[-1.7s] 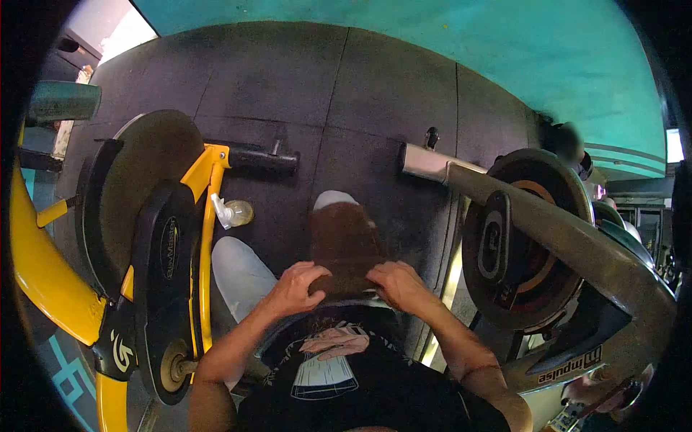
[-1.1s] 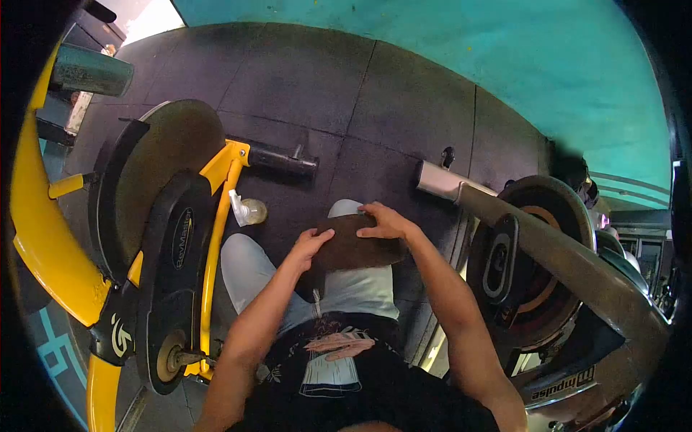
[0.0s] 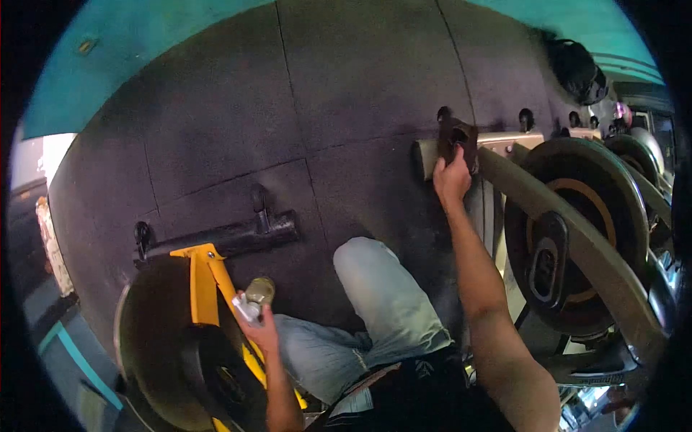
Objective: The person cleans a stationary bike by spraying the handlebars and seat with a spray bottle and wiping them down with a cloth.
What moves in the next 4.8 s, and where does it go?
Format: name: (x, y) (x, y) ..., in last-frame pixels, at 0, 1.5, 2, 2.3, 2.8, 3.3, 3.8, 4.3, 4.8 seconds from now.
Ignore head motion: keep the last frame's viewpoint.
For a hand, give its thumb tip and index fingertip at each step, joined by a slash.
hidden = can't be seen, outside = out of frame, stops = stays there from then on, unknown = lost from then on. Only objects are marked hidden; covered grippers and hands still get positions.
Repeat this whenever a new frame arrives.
brown cleaning cloth: (456, 143) outside hidden hidden hidden hidden hidden hidden hidden
spray bottle with white trigger and yellow liquid: (255, 298) outside hidden hidden hidden hidden hidden hidden hidden
left hand: (261, 306)/(235, 298) outside unknown
right hand: (439, 161)/(456, 146) outside unknown

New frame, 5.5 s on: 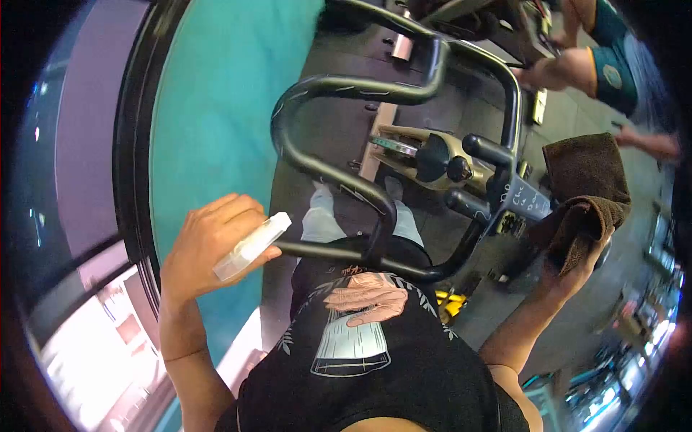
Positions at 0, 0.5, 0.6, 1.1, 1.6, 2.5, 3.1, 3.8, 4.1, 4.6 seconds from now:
brown cleaning cloth: (581, 201) (505, 223) (503, 186) (497, 295) (414, 229) (453, 271) (433, 325) (401, 271) (465, 222) (451, 248)
spray bottle with white trigger and yellow liquid: (247, 251) (266, 235) (269, 234) (263, 226) (253, 214) (245, 174) (260, 192) (241, 173) (241, 168) (265, 173)
left hand: (280, 252)/(264, 230) (279, 250)/(285, 227) (283, 253)/(289, 233) (282, 243)/(285, 224) (275, 228)/(275, 212) (253, 193)/(261, 183) (273, 206)/(276, 195) (255, 186)/(257, 174) (254, 182)/(258, 172) (279, 183)/(278, 173)
right hand: (606, 235)/(594, 210) (520, 226)/(542, 230) (505, 179)/(531, 177) (511, 320)/(515, 300) (414, 245)/(428, 230) (434, 272)/(451, 274) (424, 328)/(438, 325) (420, 271)/(412, 276) (494, 213)/(497, 215) (452, 240)/(475, 246)

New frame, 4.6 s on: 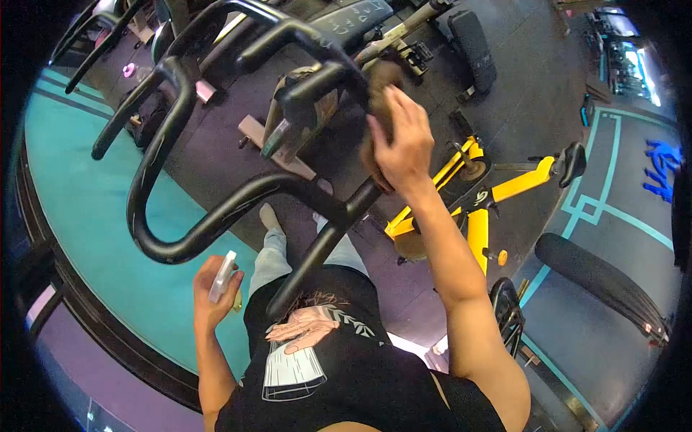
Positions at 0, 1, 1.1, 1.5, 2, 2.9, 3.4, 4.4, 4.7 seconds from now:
brown cleaning cloth: (378, 121) (350, 227) (370, 208) (308, 262) (314, 240) (410, 275) (292, 165) (181, 226) (189, 234)
spray bottle with white trigger and yellow liquid: (226, 283) (251, 253) (242, 254) (235, 255) (235, 258) (246, 274) (234, 293) (193, 267) (189, 262)
left hand: (241, 274)/(232, 271) (268, 245)/(262, 235) (259, 248)/(256, 239) (251, 256)/(250, 248) (252, 257)/(250, 250) (267, 259)/(250, 251) (250, 284)/(238, 278) (200, 256)/(195, 250) (201, 250)/(196, 241)
right hand: (369, 117)/(389, 92) (365, 194)/(381, 186) (400, 181)/(379, 182) (333, 255)/(315, 248) (313, 262)/(317, 242) (441, 287)/(434, 264) (282, 152)/(301, 145) (163, 238)/(184, 217) (186, 263)/(192, 234)

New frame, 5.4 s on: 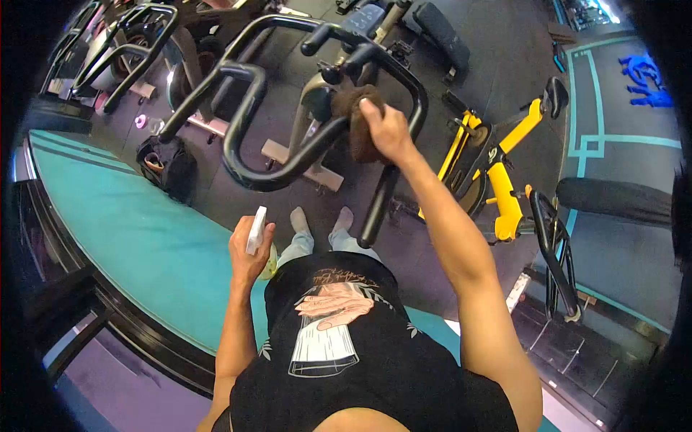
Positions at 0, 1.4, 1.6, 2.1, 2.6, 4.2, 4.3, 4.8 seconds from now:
brown cleaning cloth: (359, 121) (406, 157) (385, 116) (352, 123) (464, 187) (344, 243) (350, 239) (410, 108)
spray bottle with white trigger and yellow liquid: (262, 244) (289, 241) (286, 239) (290, 240) (284, 223) (307, 217) (304, 217) (309, 236)
left hand: (271, 227)/(265, 225) (298, 221)/(289, 223) (296, 223)/(287, 225) (299, 220)/(291, 221) (294, 207)/(288, 202) (321, 202)/(313, 201) (319, 201)/(311, 201) (314, 212)/(306, 217)
right hand: (362, 101)/(366, 112) (403, 172)/(415, 151) (382, 101)/(379, 105) (339, 104)/(338, 119) (479, 174)/(475, 170) (351, 277)/(337, 267) (352, 262)/(340, 250) (424, 90)/(422, 94)

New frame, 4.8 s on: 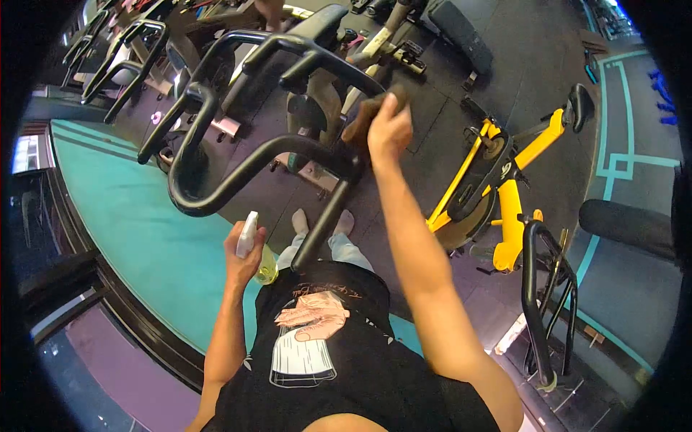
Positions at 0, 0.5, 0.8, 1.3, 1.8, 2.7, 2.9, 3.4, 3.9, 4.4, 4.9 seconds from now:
brown cleaning cloth: (374, 119) (364, 93) (316, 62) (291, 92) (219, 171) (186, 144) (179, 152) (180, 154) (178, 183) (208, 183) (216, 153)
spray bottle with white trigger and yellow liquid: (257, 251) (254, 252) (247, 260) (246, 254) (224, 260) (193, 242) (190, 238) (182, 223) (166, 220) (165, 220) (162, 227)
left hand: (263, 228)/(258, 231) (260, 232)/(256, 234) (251, 239)/(247, 240) (252, 234)/(247, 236) (231, 244)/(224, 242) (198, 234)/(196, 227) (195, 231)/(189, 223) (185, 217)/(182, 210) (171, 216)/(170, 210) stops
right hand: (387, 98)/(392, 102) (362, 93)/(370, 70) (311, 55)/(323, 43) (255, 99)/(269, 89) (221, 171)/(220, 149) (157, 115)/(172, 133) (155, 123)/(172, 142) (159, 120)/(171, 139) (189, 204)/(165, 177) (213, 222)/(192, 199) (207, 105)/(212, 122)

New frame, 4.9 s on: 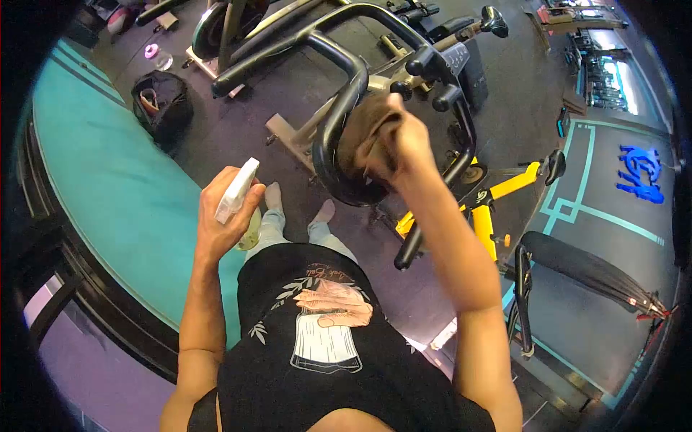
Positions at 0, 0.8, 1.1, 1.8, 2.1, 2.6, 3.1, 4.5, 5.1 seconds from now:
brown cleaning cloth: (369, 140) (447, 199) (316, 151) (354, 168) (333, 161) (407, 233) (315, 142) (363, 43) (347, 148)
spray bottle with white trigger and yellow liquid: (242, 207) (260, 225) (256, 218) (232, 199) (234, 197) (253, 194) (253, 213) (214, 145) (238, 153)
left hand: (262, 188)/(255, 182) (273, 194)/(266, 191) (267, 188)/(261, 187) (246, 173)/(243, 172) (248, 173)/(244, 171) (270, 179)/(265, 176) (267, 192)/(260, 190) (232, 132)/(229, 132) (255, 141)/(250, 142)
right hand: (392, 90)/(364, 101) (441, 230)/(447, 201) (321, 170)/(322, 122) (325, 187)/(322, 163) (326, 189)/(351, 160) (394, 251)/(410, 226) (319, 176)/(340, 135) (348, 43)/(363, 47) (350, 217)/(355, 137)

